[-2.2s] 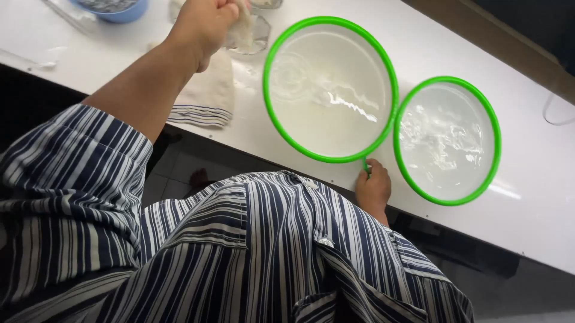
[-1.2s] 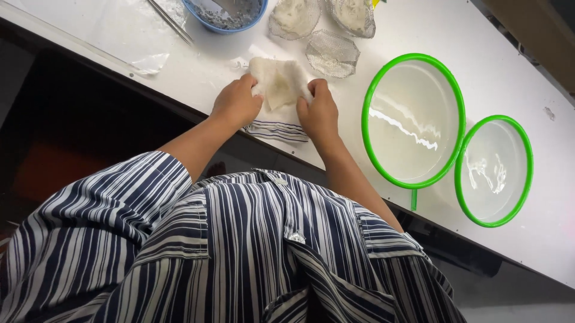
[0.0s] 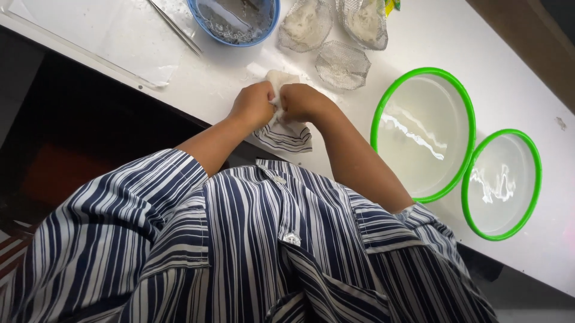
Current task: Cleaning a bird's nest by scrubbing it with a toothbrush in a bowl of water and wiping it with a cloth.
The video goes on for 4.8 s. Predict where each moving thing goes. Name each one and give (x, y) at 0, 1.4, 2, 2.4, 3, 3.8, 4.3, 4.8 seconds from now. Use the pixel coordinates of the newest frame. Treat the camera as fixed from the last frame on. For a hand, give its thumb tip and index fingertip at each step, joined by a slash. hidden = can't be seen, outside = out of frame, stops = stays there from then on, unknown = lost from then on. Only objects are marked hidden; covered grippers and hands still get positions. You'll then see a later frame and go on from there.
white bird's nest piece: hidden (324, 118) (325, 134) (347, 92) (324, 100) outside outside hidden
wire mesh mold: (342, 66) (328, 66) (327, 47) (287, 81) (305, 84) outside outside hidden
left hand: (273, 108)/(270, 103) (320, 57)/(329, 44) (312, 47)/(320, 43) (293, 111)/(288, 75) (316, 126)/(311, 88) (72, 98)/(103, 80) (40, 97)/(58, 80) (149, 75)/(161, 58)
right hand: (286, 120)/(285, 111) (360, 126)/(327, 112) (361, 137)/(328, 122) (396, 101)/(357, 77) (388, 114)/(393, 99) outside outside outside

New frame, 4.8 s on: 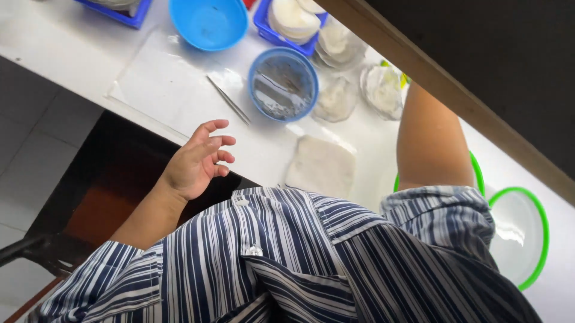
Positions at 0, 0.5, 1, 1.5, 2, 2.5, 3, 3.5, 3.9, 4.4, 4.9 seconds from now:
green toothbrush: (442, 255) (442, 255) (442, 255) (442, 255) (442, 255) (442, 255) (442, 255) (442, 255) (442, 255) (436, 240) (487, 238)
white bird's nest piece: (385, 90) (385, 90) (397, 100) (397, 127) (411, 175) (403, 211) (341, 159) (321, 144) (394, 173) (434, 198) (420, 193)
wire mesh mold: (384, 92) (386, 99) (394, 103) (388, 129) (406, 172) (401, 196) (353, 153) (387, 135) (387, 146) stops
left hand: (218, 139)/(224, 124) (281, 160)/(285, 148) (313, 159)/(315, 146) (397, 141)/(372, 116) (411, 182)/(407, 165) (392, 203)/(426, 211) (325, 150)/(352, 153) (316, 142)/(321, 135) (408, 168)/(403, 160) (452, 201)/(444, 188) (435, 198)/(432, 188)
right hand: (339, 16)/(338, 16) (400, 80)/(396, 80) (426, 97)/(421, 97) (405, 157)/(417, 144) (426, 195)/(435, 183) (437, 206)/(423, 180) (381, 170)/(370, 165) (383, 152)/(373, 153) (460, 287)/(450, 281) (441, 255)/(442, 241) (499, 267)/(497, 250)

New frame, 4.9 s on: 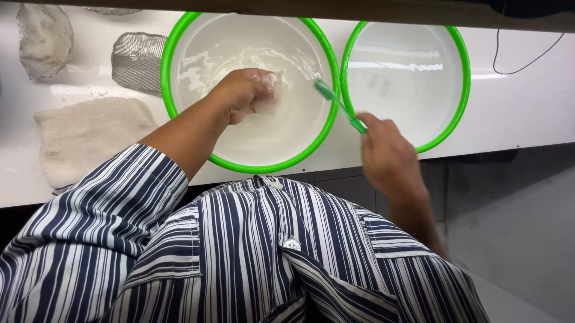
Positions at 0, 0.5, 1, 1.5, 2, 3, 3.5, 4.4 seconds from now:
green toothbrush: (342, 107) (293, 93) (290, 74) (286, 71) (282, 75) (285, 97) (305, 97) (289, 99)
white bird's nest piece: (266, 92) (263, 86) (264, 86) (262, 84) (254, 76) (248, 68) (252, 71) (255, 72)
left hand: (272, 90)/(274, 76) (266, 80)/(264, 69) (267, 81)/(266, 67) (263, 78)/(264, 64) (255, 69)/(249, 58) (244, 58)/(231, 42) (249, 51)/(248, 39) (256, 88)/(258, 55)
right hand: (368, 136)/(359, 116) (323, 120)/(306, 101) (316, 101)/(301, 82) (315, 98)/(296, 79) (312, 104)/(295, 78) (317, 124)/(297, 102) (334, 119)/(319, 101) (319, 117)/(302, 103)

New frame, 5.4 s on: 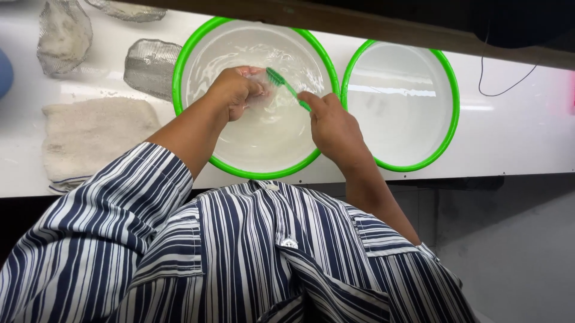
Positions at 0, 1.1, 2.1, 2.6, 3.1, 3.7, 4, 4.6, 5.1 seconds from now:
green toothbrush: (291, 90) (295, 86) (284, 87) (289, 89) (295, 85) (306, 68) (281, 109) (281, 106) (287, 98)
white bird's nest piece: (260, 86) (271, 83) (265, 84) (259, 81) (260, 88) (259, 83) stops
left hand: (263, 91)/(263, 72) (264, 90)/(270, 57) (263, 88)/(273, 66) (264, 85)/(266, 66) (259, 86)/(259, 68) (258, 83)/(261, 69) (257, 78)/(256, 65) stops
right hand: (315, 112)/(302, 97) (321, 113)/(306, 94) (311, 109)/(296, 95) (315, 110)/(302, 96) (318, 106)/(306, 93) (328, 98)/(318, 78) (311, 127)/(294, 114) (312, 123)/(293, 111) (315, 115)/(297, 102)

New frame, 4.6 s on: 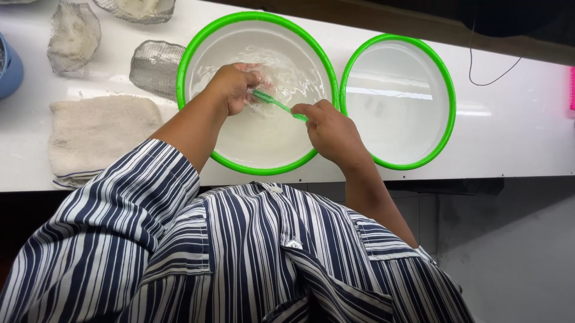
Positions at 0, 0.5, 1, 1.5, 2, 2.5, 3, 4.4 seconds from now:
green toothbrush: (282, 106) (288, 98) (314, 89) (311, 90) (311, 72) (288, 78) (286, 84) (276, 66)
white bird's nest piece: (260, 84) (260, 86) (278, 76) (282, 100) (275, 93) (268, 91) (264, 96) (289, 106)
left hand: (259, 78)/(258, 68) (257, 79)/(258, 70) (269, 62)/(271, 84) (291, 63)/(277, 38) (272, 88)/(285, 69) (264, 95)/(278, 72) (261, 91)/(271, 73) (277, 79)/(294, 80)
right hand: (312, 122)/(293, 111) (315, 114)/(298, 102) (297, 88)/(290, 78) (297, 85)/(281, 72) (294, 82)/(291, 58) (304, 103)/(296, 81) (301, 101)/(293, 84) (293, 91)/(291, 90)

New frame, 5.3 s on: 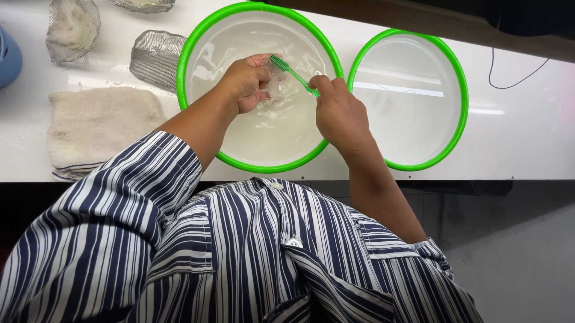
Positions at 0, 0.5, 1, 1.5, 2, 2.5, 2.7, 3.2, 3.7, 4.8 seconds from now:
green toothbrush: (297, 77) (292, 81) (298, 73) (315, 80) (302, 84) (299, 86) (301, 77) (306, 70) (287, 92) (288, 87)
white bird's nest piece: (270, 79) (273, 81) (272, 78) (270, 78) (269, 73) (268, 71) (269, 69) (268, 67) stops
left hand: (266, 84)/(282, 58) (269, 82)/(281, 59) (267, 83)/(276, 58) (268, 87)/(276, 59) (261, 86)/(275, 54) (263, 85)/(273, 51) stops
right hand: (326, 99)/(314, 86) (322, 102)/(309, 91) (327, 96)/(315, 83) (343, 106)/(331, 93) (330, 111)/(319, 96) (325, 112)/(315, 97) (325, 107)/(317, 91) (331, 106)/(322, 86) (314, 114)/(302, 101) (316, 109)/(303, 97)

